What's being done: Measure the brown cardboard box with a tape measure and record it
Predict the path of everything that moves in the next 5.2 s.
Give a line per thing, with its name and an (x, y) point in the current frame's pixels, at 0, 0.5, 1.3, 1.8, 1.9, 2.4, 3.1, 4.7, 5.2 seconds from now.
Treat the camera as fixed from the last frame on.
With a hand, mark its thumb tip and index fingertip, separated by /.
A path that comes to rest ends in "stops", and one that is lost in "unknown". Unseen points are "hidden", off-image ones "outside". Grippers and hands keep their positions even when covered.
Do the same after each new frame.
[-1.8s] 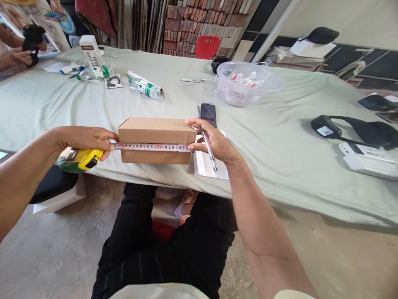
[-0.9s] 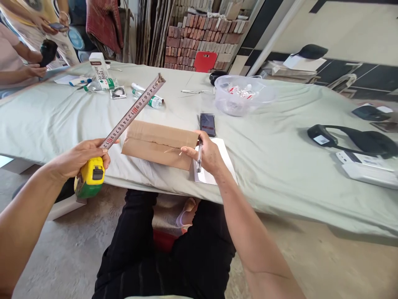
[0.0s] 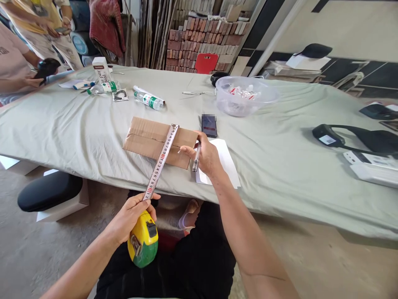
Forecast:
yellow and green tape measure: (143, 239) (154, 232) (154, 233) (154, 234) (154, 234) (154, 234) (154, 234) hidden hidden
black and silver pen: (197, 154) (196, 153) (197, 153) (197, 153) (197, 152) (198, 154) (197, 153) (193, 162) (183, 171)
left hand: (155, 198)/(159, 196) (161, 196)/(163, 196) (160, 197)/(164, 196) (159, 196)/(163, 196) (159, 196)/(163, 195) (158, 197)/(162, 195) (157, 198)/(162, 196) outside unknown
right hand: (180, 146)/(189, 135) (181, 143)/(189, 134) (182, 143)/(189, 134) (182, 143)/(190, 135) (182, 144)/(190, 135) (183, 144)/(190, 137) (183, 144)/(190, 135) (178, 152)/(189, 136) (174, 162)/(185, 140)

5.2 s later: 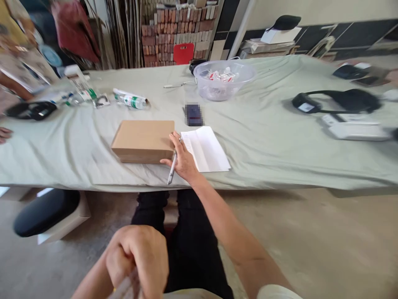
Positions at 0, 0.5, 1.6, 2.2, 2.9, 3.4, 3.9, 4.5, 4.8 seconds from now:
yellow and green tape measure: hidden (146, 242) (187, 204) stops
black and silver pen: (173, 165) (224, 170) (216, 174) (213, 172) (214, 172) (216, 172) (216, 172) (219, 171) (222, 172)
right hand: (162, 158)/(169, 135) (209, 156)/(206, 154) (197, 169)/(197, 169) (194, 168)/(196, 171) (196, 168)/(197, 172) (197, 168)/(198, 171) (198, 169)/(199, 172) stops

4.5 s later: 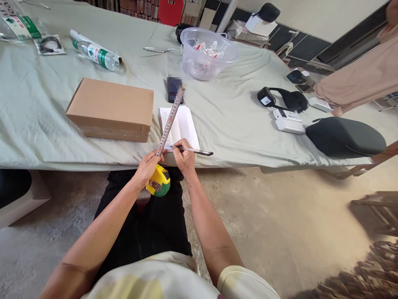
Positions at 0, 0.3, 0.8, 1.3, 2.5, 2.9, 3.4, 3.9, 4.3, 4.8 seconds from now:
yellow and green tape measure: (159, 182) (158, 182) (159, 181) (158, 182) (136, 206) (124, 209) (130, 220) (132, 218) (132, 205) (131, 204)
black and silver pen: (193, 150) (195, 151) (191, 151) (192, 150) (196, 163) (164, 120) (150, 136) (149, 141) (148, 125) (143, 125)
left hand: (163, 158)/(162, 161) (163, 158)/(162, 161) (163, 158)/(162, 161) (162, 158)/(162, 161) (141, 175)/(142, 181) (122, 176)/(124, 180) (130, 177)/(132, 183) (130, 177)/(131, 181) (130, 170)/(131, 174) (128, 169)/(130, 172)
right hand: (175, 146)/(175, 149) (176, 147)/(177, 150) (176, 146)/(177, 149) (176, 147)/(177, 150) (189, 144)/(187, 139) (146, 113)/(158, 99) (133, 131)/(151, 111) (132, 133)/(151, 114) (130, 117)/(150, 100) (134, 114)/(146, 100)

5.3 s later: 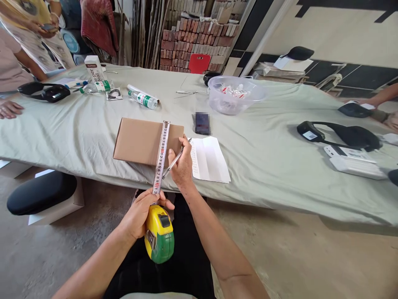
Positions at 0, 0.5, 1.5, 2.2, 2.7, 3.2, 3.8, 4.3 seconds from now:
brown cardboard box: (149, 143) (149, 143) (146, 141) (146, 132) (146, 129) (147, 129) (147, 130) (147, 133)
yellow and green tape measure: (159, 235) (159, 228) (134, 229) (148, 218) (149, 210) (132, 218) (126, 223) (86, 165)
black and silver pen: (176, 159) (177, 158) (181, 157) (182, 138) (182, 135) (183, 128) (185, 122) (186, 123)
left hand: (162, 194)/(162, 197) (160, 193)/(161, 196) (140, 195)/(139, 201) (153, 186)/(152, 189) (153, 181)/(153, 184) (143, 189)/(144, 195) (139, 194)/(140, 201) (110, 157)/(112, 162)
right hand: (171, 151)/(178, 139) (171, 150)/(177, 138) (170, 147)/(173, 141) (169, 123)/(173, 122) (169, 120)/(174, 120) unknown

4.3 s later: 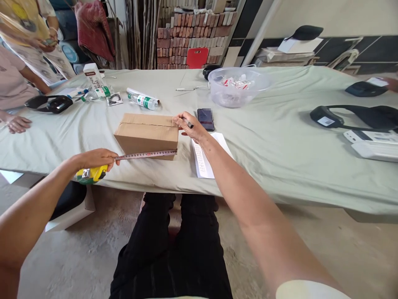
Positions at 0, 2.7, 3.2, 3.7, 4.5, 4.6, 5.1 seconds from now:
yellow and green tape measure: (91, 174) (92, 175) (103, 168) (101, 172) (185, 206) (186, 207) (184, 213)
black and silver pen: (187, 122) (246, 167) (234, 186) (229, 189) (229, 181) (232, 178) (226, 183)
left hand: (114, 164)/(116, 168) (119, 160)/(115, 164) (127, 156)/(119, 159) (122, 158)/(116, 162) (199, 179)/(200, 177) (200, 179)/(200, 177) (195, 183)/(197, 182)
right hand: (171, 116)/(176, 122) (231, 149)/(219, 149) (218, 169)/(216, 167) (214, 172)/(212, 169) (210, 172)/(205, 171) (212, 172)/(206, 171) (205, 177)/(206, 176)

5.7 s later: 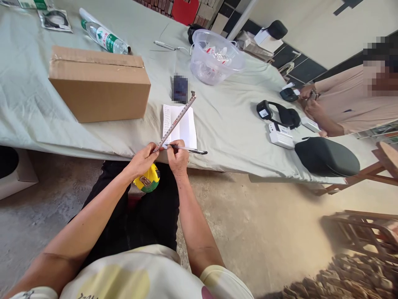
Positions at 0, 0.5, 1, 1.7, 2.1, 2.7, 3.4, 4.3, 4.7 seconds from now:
yellow and green tape measure: (147, 179) (149, 178) (149, 177) (148, 178) (148, 178) (149, 178) (148, 177) (148, 179) (140, 183)
black and silver pen: (187, 149) (187, 150) (188, 148) (192, 149) (190, 148) (193, 149) (191, 148) (202, 148) (204, 153)
left hand: (159, 152)/(161, 152) (160, 152)/(162, 154) (160, 151)/(161, 153) (160, 151)/(161, 154) (160, 151)/(162, 152) (160, 151)/(162, 153) (160, 151)/(162, 153) (160, 152)/(163, 152) (155, 158)/(158, 162)
right hand: (169, 145)/(170, 147) (170, 146)/(170, 147) (171, 145)/(171, 146) (174, 145)/(174, 147) (172, 145)/(173, 148) (174, 145)/(174, 147) (175, 145)/(175, 147) (182, 144)/(182, 146) (186, 144)/(186, 144)

